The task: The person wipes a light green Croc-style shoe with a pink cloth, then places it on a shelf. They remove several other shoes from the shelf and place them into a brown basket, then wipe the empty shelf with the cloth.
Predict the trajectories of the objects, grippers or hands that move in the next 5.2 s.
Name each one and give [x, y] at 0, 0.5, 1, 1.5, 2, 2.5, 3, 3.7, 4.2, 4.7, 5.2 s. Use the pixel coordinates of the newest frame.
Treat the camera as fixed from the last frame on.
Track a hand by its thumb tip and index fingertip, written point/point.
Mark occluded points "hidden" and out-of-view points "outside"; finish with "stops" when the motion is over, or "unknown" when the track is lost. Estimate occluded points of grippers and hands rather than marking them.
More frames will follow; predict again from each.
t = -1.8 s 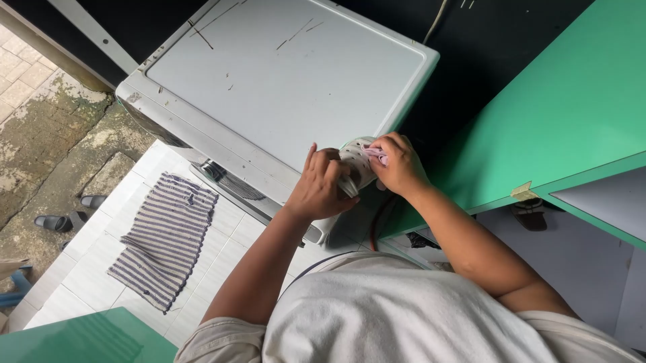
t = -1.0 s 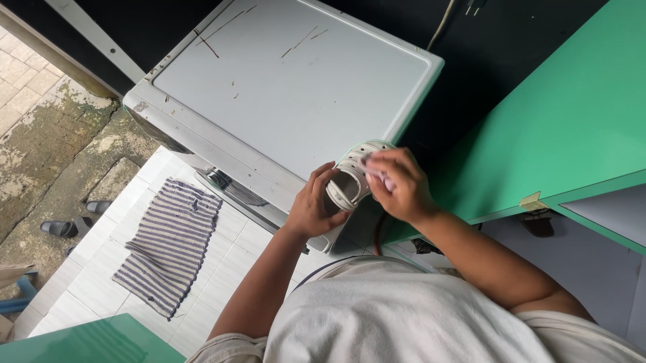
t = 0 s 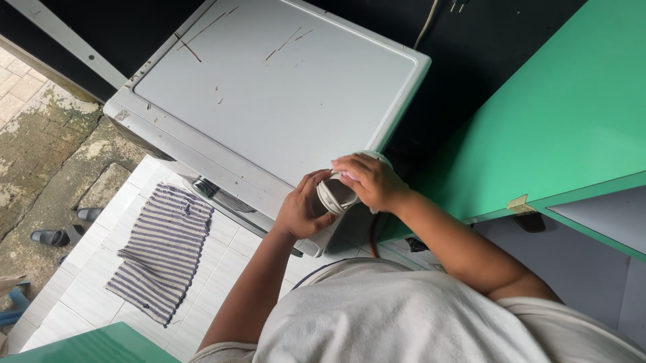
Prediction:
white and light green clog: [343, 189] [342, 187] [346, 184] [348, 176] [348, 178] [346, 179] [348, 175] [347, 173] [345, 170] stops
pink cloth: [346, 175] [375, 191] [383, 201] [382, 190] [380, 184] [381, 182] [366, 193] [354, 196] [356, 190] [369, 193] [378, 186]
right hand: [338, 175]/[333, 170] [335, 155]/[331, 151] [355, 161]/[352, 162] [384, 178]/[375, 176] [386, 174]/[379, 163] [382, 179]/[378, 171] [363, 198]/[361, 190] [355, 205]/[353, 200] [362, 197]/[355, 194] [360, 164]/[353, 162] [360, 142]/[348, 139]

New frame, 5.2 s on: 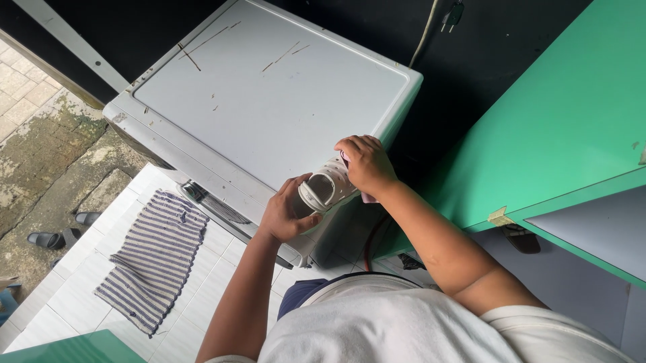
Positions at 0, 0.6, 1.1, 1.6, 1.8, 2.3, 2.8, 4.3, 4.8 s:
pink cloth: [365, 196] [371, 194] [358, 193] [353, 199] [381, 211] [372, 193] [343, 188] [370, 169] [374, 174]
left hand: [318, 220]/[309, 172] [318, 220]/[311, 173] [319, 219]/[310, 174] [321, 220]/[306, 171] [322, 239]/[290, 174] [309, 222]/[286, 180] [322, 226]/[287, 169] [318, 223]/[279, 171] [316, 223]/[279, 170]
right hand: [349, 152]/[337, 149] [352, 154]/[340, 152] [362, 193]/[352, 193] [357, 198]/[349, 194] [394, 199]/[391, 187] [362, 183]/[370, 161] [349, 198]/[340, 189] [373, 170]/[367, 156] [375, 166]/[371, 151]

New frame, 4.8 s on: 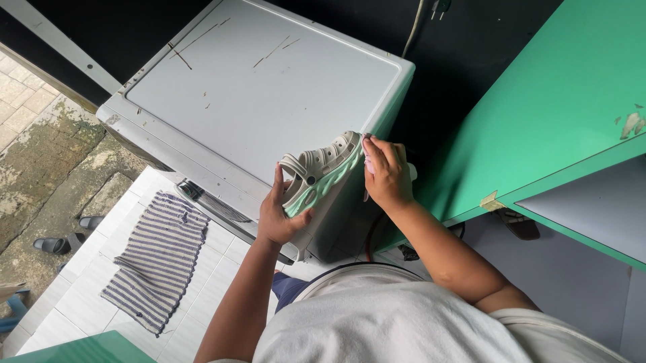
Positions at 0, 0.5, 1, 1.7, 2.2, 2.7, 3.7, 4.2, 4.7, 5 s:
white and light green clog: [321, 172] [320, 171] [319, 169] [321, 169] [321, 168] [321, 173] [313, 183] stops
pink cloth: [368, 164] [362, 165] [361, 171] [350, 189] [339, 209] [352, 185] [334, 179] [343, 175] [349, 184] [347, 176]
left hand: [313, 216]/[274, 164] [312, 215]/[273, 165] [315, 214]/[273, 164] [316, 214]/[274, 164] [316, 213]/[272, 165] [317, 209]/[288, 166] [318, 210]/[296, 169] [319, 210]/[296, 167] [317, 208]/[302, 170] [315, 206]/[304, 170]
right hand: [369, 156]/[365, 141] [361, 157]/[358, 142] [360, 162]/[354, 146] [349, 184]/[345, 169] [336, 201]/[324, 188] [354, 181]/[354, 164] [319, 156]/[310, 147] [332, 165]/[323, 159] [342, 167]/[326, 166] [320, 153]/[312, 153]

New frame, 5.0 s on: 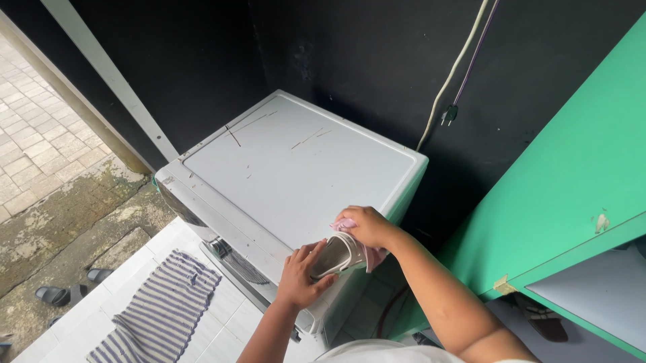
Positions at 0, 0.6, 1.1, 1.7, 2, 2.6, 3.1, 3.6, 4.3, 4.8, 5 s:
white and light green clog: [337, 253] [339, 255] [342, 252] [342, 249] [348, 246] [349, 246] [351, 248] [347, 248] [348, 247] [342, 241] [340, 241]
pink cloth: [366, 250] [368, 255] [366, 254] [363, 237] [378, 253] [380, 252] [384, 250] [381, 239] [383, 268] [384, 244] [374, 239]
left hand: [335, 275]/[327, 240] [338, 280]/[325, 241] [338, 279]/[323, 240] [338, 277]/[321, 239] [339, 279]/[322, 240] [340, 279]/[323, 240] [339, 278]/[322, 240] [338, 278]/[320, 240] [337, 287]/[318, 237] [326, 271]/[313, 241] [330, 280]/[314, 242]
right hand: [344, 227]/[336, 226] [364, 245]/[355, 235] [370, 247]/[359, 235] [368, 234]/[354, 223] [383, 247]/[369, 237] [387, 247]/[374, 241] [391, 247]/[381, 237] [384, 237]/[376, 227] [384, 264]/[381, 254] [386, 238]/[385, 223] [374, 232]/[371, 219]

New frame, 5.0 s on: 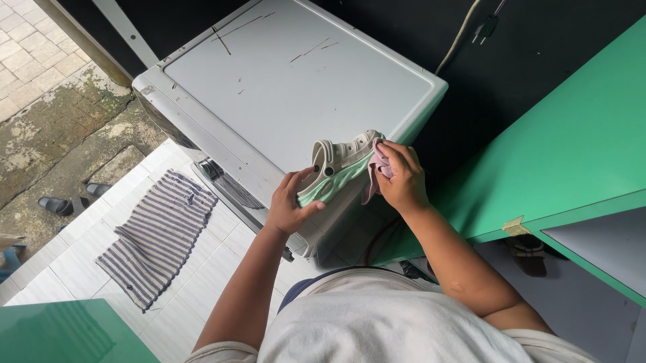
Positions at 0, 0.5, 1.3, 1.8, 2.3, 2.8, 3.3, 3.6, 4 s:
white and light green clog: [339, 167] [339, 166] [348, 162] [382, 152] [379, 149] [380, 152] [379, 152] [379, 155] [366, 158]
pink cloth: [378, 167] [371, 180] [377, 181] [389, 180] [383, 178] [386, 172] [383, 176] [378, 189] [365, 200]
left hand: [326, 207]/[311, 167] [329, 206]/[310, 172] [339, 200]/[323, 166] [359, 183]/[354, 167] [363, 182]/[353, 169] [365, 189]/[351, 171] [365, 190]/[351, 172] [365, 194]/[350, 173] [354, 205]/[344, 175]
right hand: [377, 161]/[377, 146] [376, 171]/[366, 161] [383, 173]/[371, 162] [391, 176]/[387, 163] [381, 177]/[378, 164] [389, 172]/[383, 158] [384, 175]/[380, 164] [380, 185]/[373, 172] [370, 192]/[357, 182]

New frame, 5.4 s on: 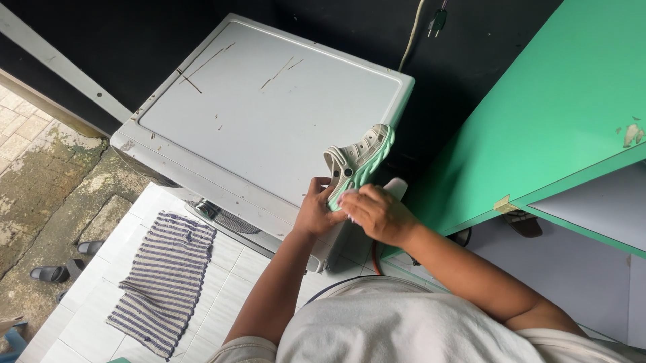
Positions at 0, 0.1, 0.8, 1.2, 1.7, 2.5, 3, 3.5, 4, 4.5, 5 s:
white and light green clog: [358, 163] [358, 161] [358, 164] [357, 163] [356, 163] [349, 159] [337, 166] [335, 165] [332, 164] [337, 164] [338, 165]
pink cloth: [349, 209] [354, 186] [355, 199] [352, 206] [356, 199] [358, 194] [357, 173] [356, 170] [348, 168] [360, 171] [367, 164]
left hand: [355, 213]/[341, 193] [355, 212]/[341, 192] [355, 213]/[341, 190] [354, 213]/[341, 189] [354, 210]/[342, 189] [351, 205]/[337, 191] [337, 211]/[323, 197] [336, 210]/[324, 197] [334, 210]/[323, 200] [338, 210]/[324, 200] [340, 212]/[324, 201]
right hand: [350, 208]/[341, 207] [358, 187]/[348, 184] [357, 196]/[347, 194] [356, 201]/[345, 201] [368, 193]/[349, 192] [363, 188]/[349, 180] [364, 168]/[351, 162] [361, 164]/[352, 156] [349, 168]/[344, 156] [361, 164]/[357, 150] [372, 165]/[365, 146]

